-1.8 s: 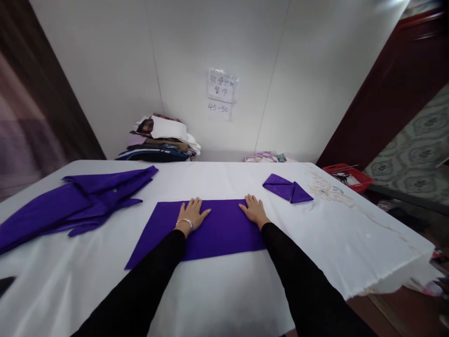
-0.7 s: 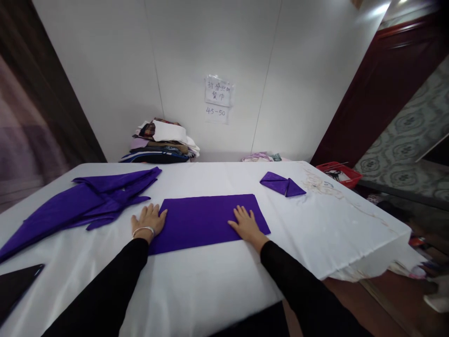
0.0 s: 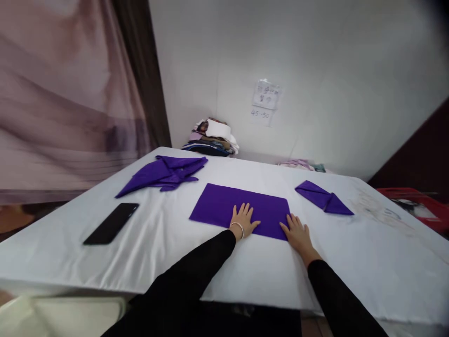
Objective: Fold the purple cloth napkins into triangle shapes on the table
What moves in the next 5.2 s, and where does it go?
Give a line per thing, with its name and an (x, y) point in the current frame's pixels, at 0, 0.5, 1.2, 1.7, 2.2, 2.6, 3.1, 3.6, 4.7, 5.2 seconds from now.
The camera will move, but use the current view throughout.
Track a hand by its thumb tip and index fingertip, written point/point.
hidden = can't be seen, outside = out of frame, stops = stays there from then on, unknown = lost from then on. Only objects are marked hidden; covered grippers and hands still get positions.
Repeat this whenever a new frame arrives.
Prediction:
left hand: (260, 220)/(254, 207) (200, 207)/(194, 199) (199, 206)/(193, 198) (242, 212)/(237, 201) unknown
right hand: (283, 226)/(284, 217) (280, 224)/(280, 215) (267, 222)/(271, 213) (284, 229)/(285, 219) (234, 210)/(240, 199) (243, 198)/(248, 191) (274, 204)/(280, 200) (275, 206)/(281, 201) (267, 220)/(272, 210) (285, 240)/(285, 225)

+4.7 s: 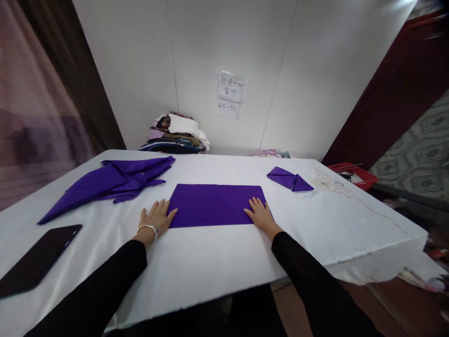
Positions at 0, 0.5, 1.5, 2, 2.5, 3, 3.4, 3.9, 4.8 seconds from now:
purple cloth napkin: (217, 204) (219, 203) (222, 206) (224, 208) (227, 208) (245, 204) stops
left hand: (174, 210)/(168, 201) (199, 227)/(200, 216) (224, 228)/(228, 225) (174, 217)/(166, 212) (188, 196)/(186, 198) (263, 216)/(259, 209) (247, 231)/(250, 218) (242, 228)/(246, 221) (241, 228)/(241, 219)
right hand: (245, 210)/(249, 200) (263, 224)/(262, 211) (273, 225)/(264, 219) (240, 220)/(237, 209) (236, 218)/(235, 209) (264, 196)/(254, 200) (258, 199)/(249, 202) (254, 196)/(254, 192) (264, 197)/(269, 190)

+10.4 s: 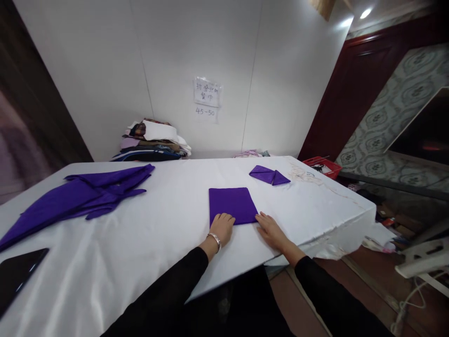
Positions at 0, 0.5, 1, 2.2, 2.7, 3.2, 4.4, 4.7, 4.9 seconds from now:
purple cloth napkin: (232, 204) (228, 207) (204, 214) (204, 217) (199, 226) (194, 226) (192, 225) stops
left hand: (231, 225)/(236, 222) (216, 219)/(220, 222) (177, 229)/(186, 223) (217, 229)/(221, 227) (204, 257)/(208, 246) (174, 257)/(171, 237) (159, 253)/(161, 243) stops
right hand: (260, 228)/(253, 217) (253, 233)/(243, 224) (249, 219)/(242, 213) (237, 228)/(228, 214) (223, 235)/(219, 235) (199, 209)/(199, 211) (193, 208)/(195, 210) (191, 209)/(193, 211) (190, 209)/(191, 211)

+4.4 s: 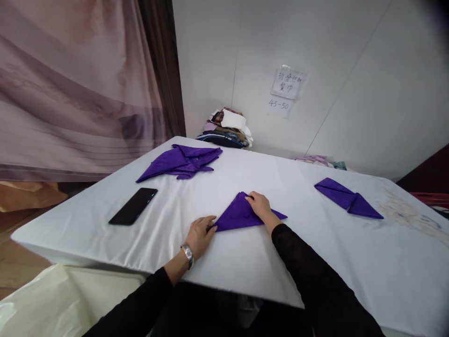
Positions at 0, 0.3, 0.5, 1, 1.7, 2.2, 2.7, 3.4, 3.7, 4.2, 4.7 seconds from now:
left hand: (214, 226)/(217, 218) (215, 226)/(217, 219) (215, 227)/(218, 218) (214, 228)/(215, 221) (211, 231)/(215, 222) (206, 238)/(209, 236) (204, 235)/(209, 233) (236, 235)/(234, 220) (241, 230)/(237, 217) (247, 217)/(244, 203) (247, 217)/(243, 204)
right hand: (246, 197)/(247, 200) (245, 198)/(246, 200) (243, 198)/(244, 199) (243, 198)/(246, 200) (241, 198)/(244, 198) (241, 198)/(244, 199) (242, 197)/(243, 198) (241, 196)/(241, 198) (241, 196)/(240, 197) (239, 200)/(236, 194) (269, 195)/(268, 190)

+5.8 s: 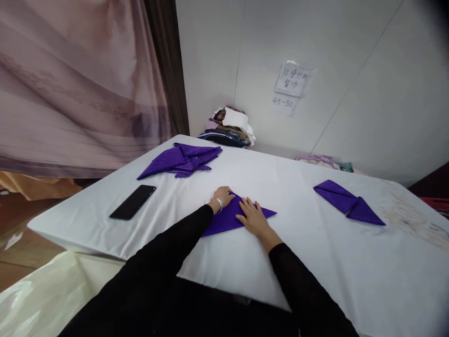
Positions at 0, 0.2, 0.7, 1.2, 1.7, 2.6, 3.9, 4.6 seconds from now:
left hand: (234, 195)/(232, 194) (234, 194)/(232, 195) (233, 194)/(231, 196) (229, 190)/(229, 187) (244, 208)/(239, 196) (240, 207)/(238, 196) (230, 199)/(232, 198) (229, 196)/(231, 196)
right hand: (237, 215)/(238, 202) (237, 215)/(238, 201) (237, 214)/(239, 202) (229, 212)/(232, 199) (233, 213)/(231, 198) (240, 218)/(243, 203) (222, 245)/(223, 224) (219, 249)/(216, 232)

